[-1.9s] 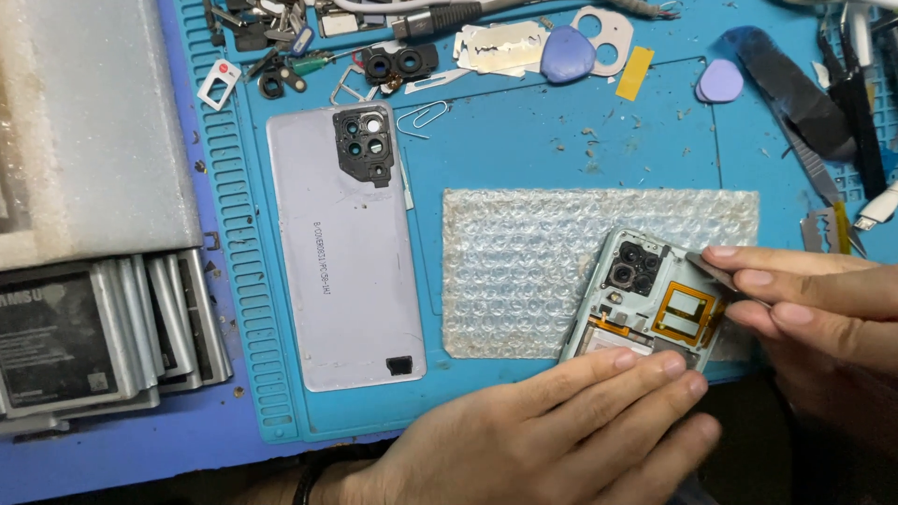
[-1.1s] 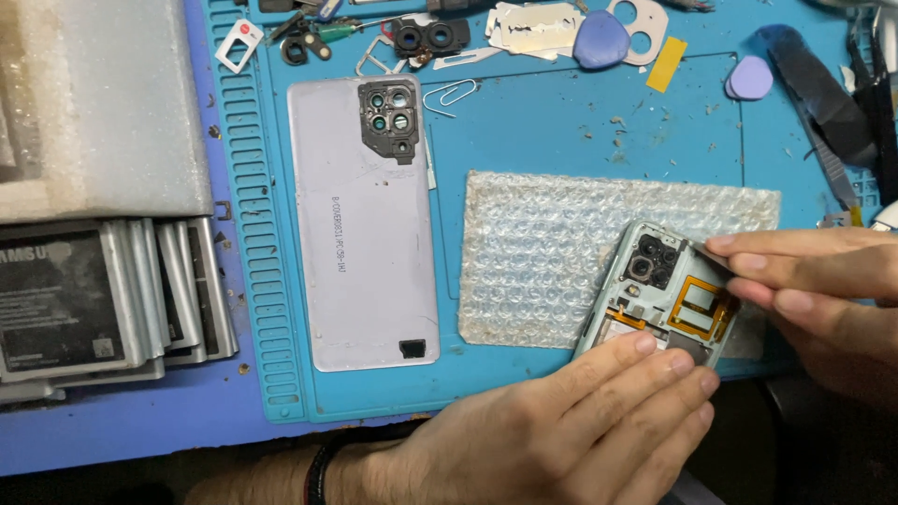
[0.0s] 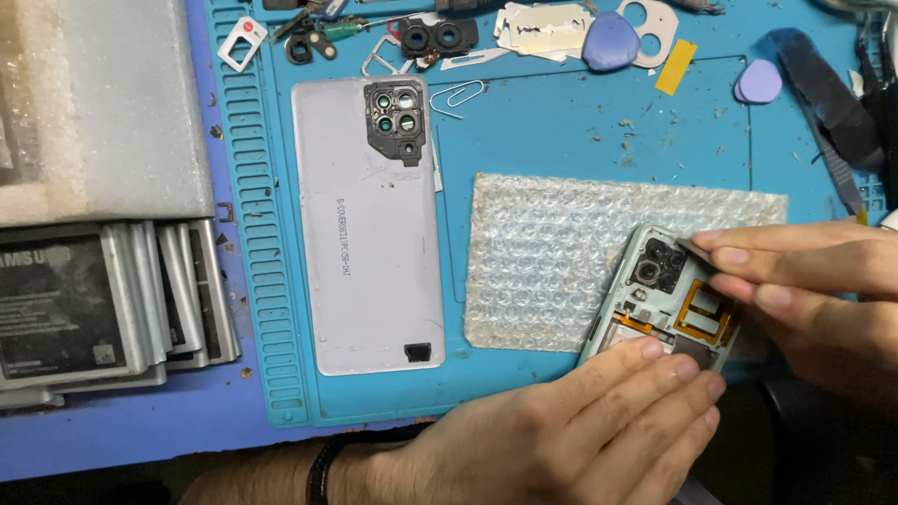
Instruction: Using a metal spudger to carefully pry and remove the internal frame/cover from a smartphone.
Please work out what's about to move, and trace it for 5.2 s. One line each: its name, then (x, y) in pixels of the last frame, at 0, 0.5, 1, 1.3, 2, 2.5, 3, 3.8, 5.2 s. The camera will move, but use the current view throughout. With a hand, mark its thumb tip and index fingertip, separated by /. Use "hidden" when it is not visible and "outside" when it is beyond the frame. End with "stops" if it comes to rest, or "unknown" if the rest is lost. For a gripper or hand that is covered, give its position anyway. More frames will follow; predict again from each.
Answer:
opened smartphone with exposed battery: (654, 353) (653, 353) (648, 350) (651, 355) (652, 360) (656, 357) (656, 367) (567, 355) (573, 307)
metal spudger: (713, 260) (702, 258) (692, 244) (687, 244) (730, 255) (813, 174) (763, 114) (846, 250) (805, 380)
left hand: (674, 461)/(710, 414) (669, 454)/(709, 412) (671, 445)/(707, 411) (674, 453)/(710, 414) (671, 454)/(706, 416) (672, 456)/(709, 420) (670, 462)/(711, 425) (596, 457)/(613, 376) (614, 355)/(605, 347)
right hand: (739, 306)/(746, 283) (727, 300)/(764, 300) (729, 289)/(719, 256) (725, 297)/(708, 259) (771, 275)/(736, 233) (736, 193)/(693, 183) (730, 145)/(751, 151) (762, 243)/(741, 265) (765, 336)/(731, 284)

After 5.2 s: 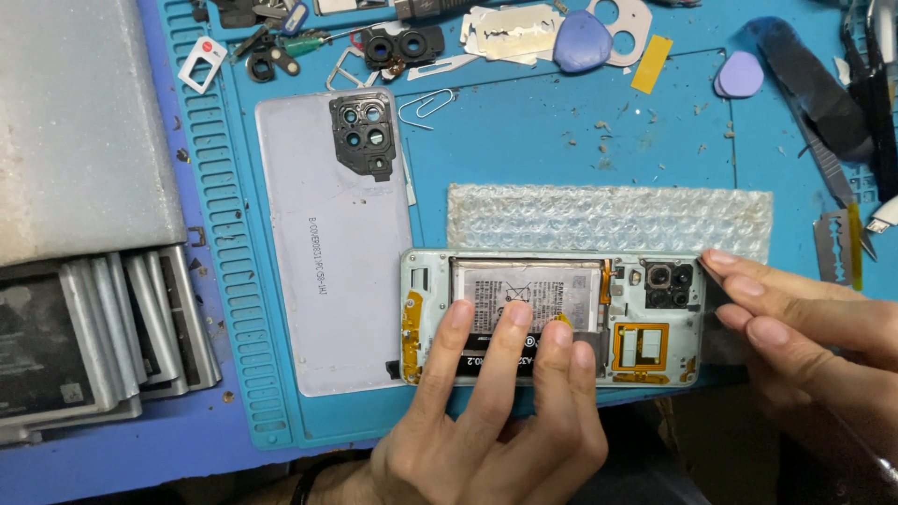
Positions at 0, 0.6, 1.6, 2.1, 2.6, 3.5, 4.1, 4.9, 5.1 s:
opened smartphone with exposed battery: (550, 318) (543, 321) (546, 324) (544, 323) (542, 320) (536, 322) (529, 322) stops
metal spudger: (800, 379) (694, 267) (684, 269) (684, 263) (681, 256) (625, 263) (603, 262) (603, 263) (585, 259)
left hand: (593, 367)/(582, 360) (579, 362)/(570, 366) (586, 365)/(570, 373) (579, 364)/(568, 371) (580, 363)/(566, 368) (576, 367)/(564, 370) (564, 369)/(560, 368) (561, 385)/(560, 369) (560, 389)/(562, 368)
right hand: (757, 335)/(722, 281) (752, 297)/(715, 267) (725, 293)/(683, 266) (725, 301)/(714, 276) (717, 289)/(683, 254) (700, 333)/(682, 301) (686, 321)/(651, 292) (682, 323)/(648, 301) (691, 341)/(646, 302)

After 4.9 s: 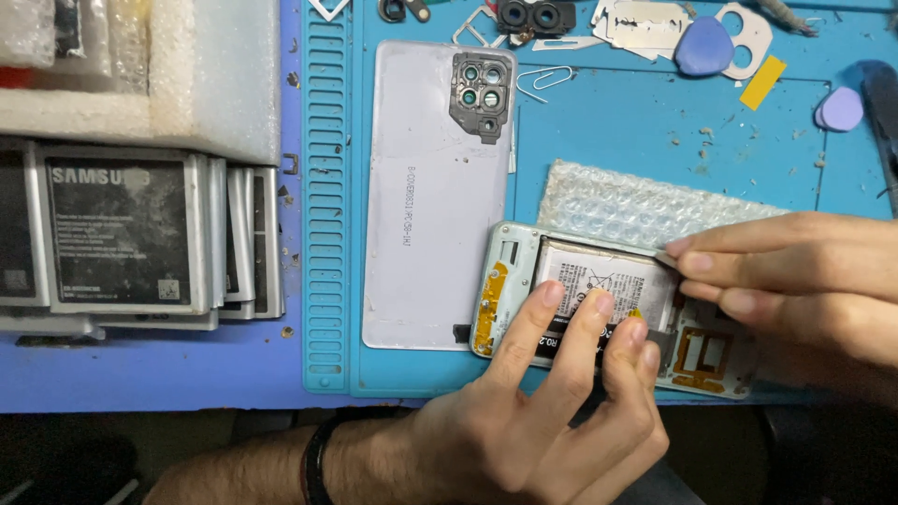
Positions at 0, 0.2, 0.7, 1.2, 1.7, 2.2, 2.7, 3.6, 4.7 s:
metal spudger: (676, 267) (661, 260) (659, 261) (664, 259) (674, 257) (725, 270) (646, 259) (667, 262) (677, 267)
right hand: (749, 336)/(723, 309) (758, 353)/(723, 309) (732, 330)/(719, 300) (720, 299)/(691, 271) (716, 306)/(708, 289) (760, 300)/(730, 269) (702, 319)/(706, 298) (723, 331)/(715, 297) (719, 339)/(719, 300)

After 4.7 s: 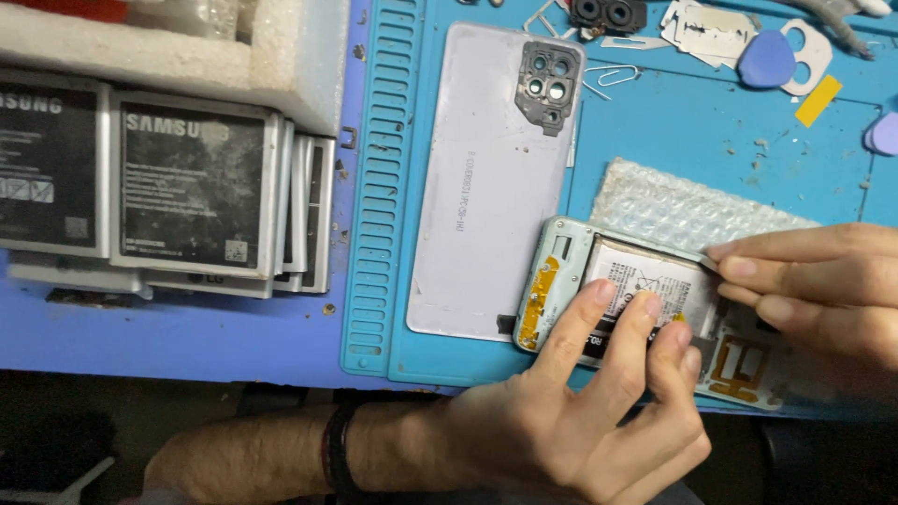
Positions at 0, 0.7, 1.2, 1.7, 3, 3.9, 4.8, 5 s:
opened smartphone with exposed battery: (657, 313) (654, 311) (650, 308) (653, 307) (664, 315) (683, 316) (748, 308) (754, 309)
metal spudger: (717, 271) (653, 254) (646, 247) (642, 245) (702, 242) (878, 245) (858, 260) (853, 264)
left hand: (690, 357)/(675, 355) (678, 373)/(670, 354) (678, 391)/(671, 359) (683, 394)/(673, 358) (689, 377)/(677, 365) (718, 380)/(716, 365) (777, 391)/(825, 399) (757, 415)/(748, 396)
right hand: (754, 344)/(759, 306) (711, 318)/(702, 294) (706, 312)/(694, 289) (703, 322)/(690, 289) (662, 214)/(660, 223) (893, 255)/(861, 244) unknown

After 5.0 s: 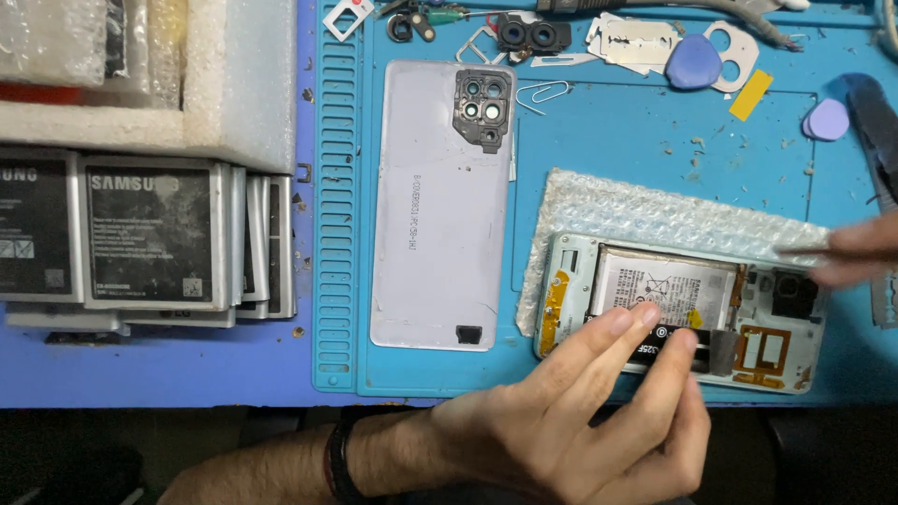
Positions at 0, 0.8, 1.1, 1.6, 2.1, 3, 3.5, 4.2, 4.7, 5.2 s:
opened smartphone with exposed battery: (681, 311) (687, 306) (678, 305) (673, 305) (668, 305) (667, 303) (666, 303) (662, 304) (665, 307) (668, 307)
metal spudger: (835, 252) (784, 266) (710, 264) (744, 270) (688, 257) (707, 246) (736, 264) (682, 246) stops
left hand: (686, 414)/(683, 396) (672, 414)/(661, 396) (683, 381)/(702, 336) (706, 353)/(674, 351) (683, 361)/(669, 346) (689, 361)/(669, 348) (688, 359)/(668, 349) (676, 366)/(661, 347) (676, 369)/(668, 350) (678, 365)/(669, 350)
right hand: (788, 188)/(764, 199) (814, 280)/(808, 261) (776, 318)/(737, 275) (796, 319)/(759, 283) (742, 305)/(719, 268) (739, 274)/(729, 249) (800, 309)/(756, 267) (729, 280)/(696, 262) (717, 301)/(682, 259) (726, 317)/(734, 291)

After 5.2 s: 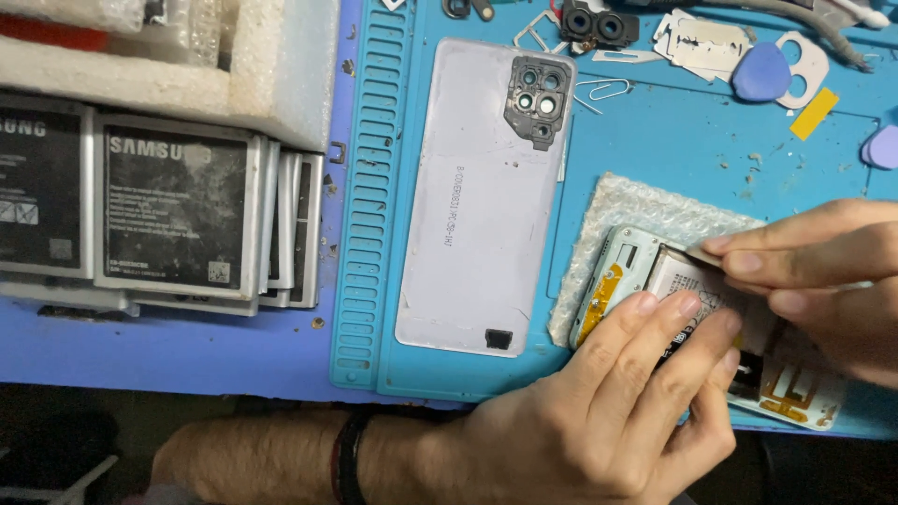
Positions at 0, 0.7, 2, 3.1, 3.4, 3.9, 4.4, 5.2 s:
metal spudger: (716, 262) (752, 280) (686, 261) (687, 260) (704, 259) (693, 259) (680, 255) (669, 246)
right hand: (760, 337)/(774, 313) (818, 306)/(779, 284) (763, 330)/(743, 313) (765, 357)/(763, 310) (770, 315)/(744, 285) (769, 343)/(767, 311) (745, 317)/(716, 285) (738, 327)/(713, 290)

